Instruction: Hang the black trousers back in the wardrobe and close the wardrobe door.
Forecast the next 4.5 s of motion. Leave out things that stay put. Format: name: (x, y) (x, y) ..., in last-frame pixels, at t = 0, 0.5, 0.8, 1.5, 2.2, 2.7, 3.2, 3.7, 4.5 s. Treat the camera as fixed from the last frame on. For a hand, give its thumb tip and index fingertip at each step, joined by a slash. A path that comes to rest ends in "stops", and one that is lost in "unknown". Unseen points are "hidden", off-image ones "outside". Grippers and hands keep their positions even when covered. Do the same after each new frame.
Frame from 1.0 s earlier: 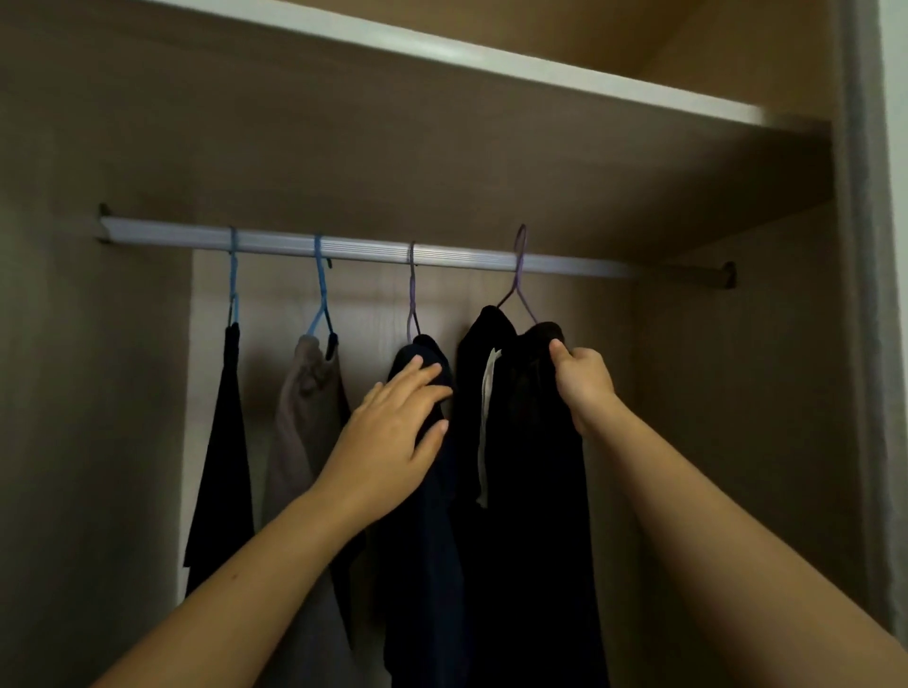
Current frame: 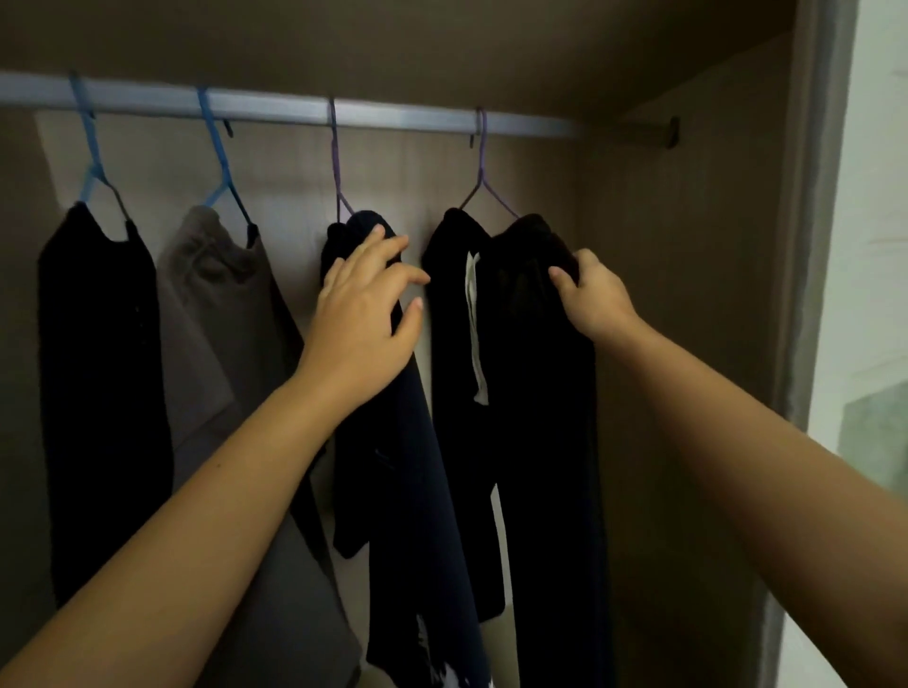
black trousers with white drawstring: (539, 440) (536, 461) (531, 429) (536, 392) (589, 440) (589, 440) (589, 440) hidden hidden
white sliding wardrobe door: (858, 383) (858, 383) (858, 383) (858, 383) (858, 383) outside (818, 561) outside outside
navy shorts with printed logo: (397, 461) (408, 441) (413, 428) (421, 421) (460, 423) (443, 434) (443, 434) hidden hidden
left hand: (414, 296)/(424, 277) (507, 521)/(513, 489) (509, 583)/(505, 547) (519, 578)/(515, 558) (575, 601)/(582, 581) outside/(528, 660) outside outside outside
right hand: (553, 264)/(565, 266) (569, 609)/(602, 566) (580, 652)/(581, 636) (578, 596)/(579, 579) (767, 555)/(807, 524) (746, 548)/(807, 554) (609, 622)/(685, 620) outside outside

